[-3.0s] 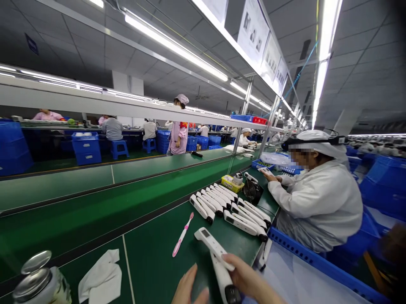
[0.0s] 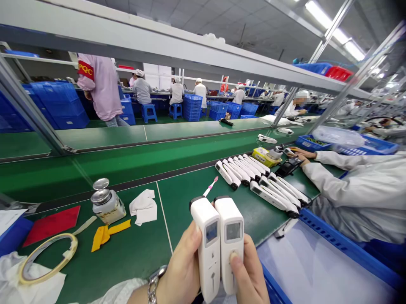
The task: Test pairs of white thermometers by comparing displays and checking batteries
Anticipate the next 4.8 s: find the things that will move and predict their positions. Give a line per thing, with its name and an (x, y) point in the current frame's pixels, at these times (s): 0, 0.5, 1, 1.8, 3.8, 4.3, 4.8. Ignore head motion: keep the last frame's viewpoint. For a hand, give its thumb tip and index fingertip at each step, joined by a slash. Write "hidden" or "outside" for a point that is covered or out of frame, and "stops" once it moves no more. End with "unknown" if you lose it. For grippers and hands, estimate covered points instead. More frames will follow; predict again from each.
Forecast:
white infrared thermometer: (208, 249) (208, 249) (205, 247) (183, 244) (181, 240) stops
roll of masking tape: (48, 258) (48, 258) (48, 258) (48, 258) (51, 252) (54, 251) (41, 257)
left hand: (202, 224)/(216, 211) (203, 223)/(217, 214) (195, 212)/(210, 203) (165, 200)/(197, 191) (74, 239)/(70, 248) (80, 236)/(79, 243) (102, 255)/(100, 265)

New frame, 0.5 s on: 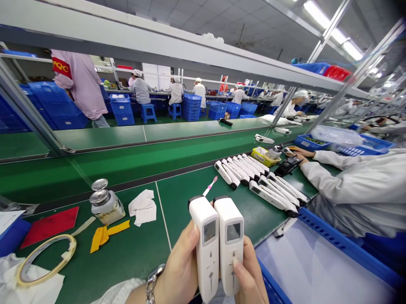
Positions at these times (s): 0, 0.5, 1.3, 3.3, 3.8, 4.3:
white infrared thermometer: (207, 249) (204, 246) (181, 244) (180, 240) stops
roll of masking tape: (47, 260) (47, 260) (47, 260) (49, 253) (53, 252) (39, 258)
left hand: (202, 223)/(216, 214) (194, 211)/(209, 203) (164, 200)/(196, 191) (73, 240)/(69, 249) (78, 237)/(78, 244) (101, 255)/(99, 266)
right hand: (234, 255)/(226, 236) (239, 253)/(230, 238) (232, 242)/(228, 234) unknown

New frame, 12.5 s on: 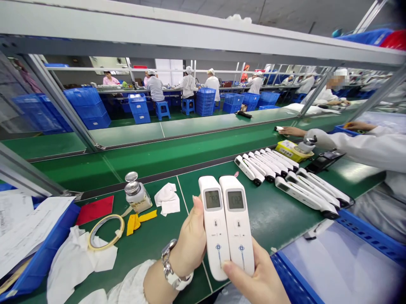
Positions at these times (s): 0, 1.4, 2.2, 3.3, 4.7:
white infrared thermometer: (215, 228) (228, 232) (209, 221) (210, 226) (212, 225)
white infrared thermometer: (238, 226) (244, 222) (227, 222) (231, 227) (233, 228)
left hand: (197, 194)/(225, 200) (208, 196)/(226, 194) (198, 192)/(226, 196) stops
right hand: (222, 254)/(221, 235) (247, 254)/(232, 239) (222, 252)/(234, 212) (242, 243)/(227, 218) (240, 252)/(234, 224)

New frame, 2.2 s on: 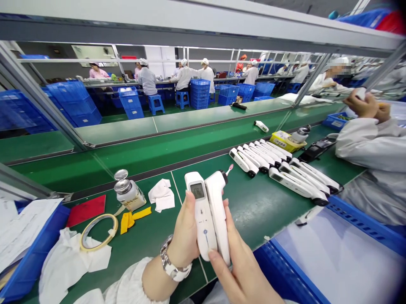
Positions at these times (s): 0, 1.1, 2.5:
left hand: (189, 188)/(219, 190) (191, 188)/(222, 199) (190, 189)/(216, 194)
right hand: (215, 246)/(226, 206) (234, 236)/(220, 211) (232, 244)/(227, 217)

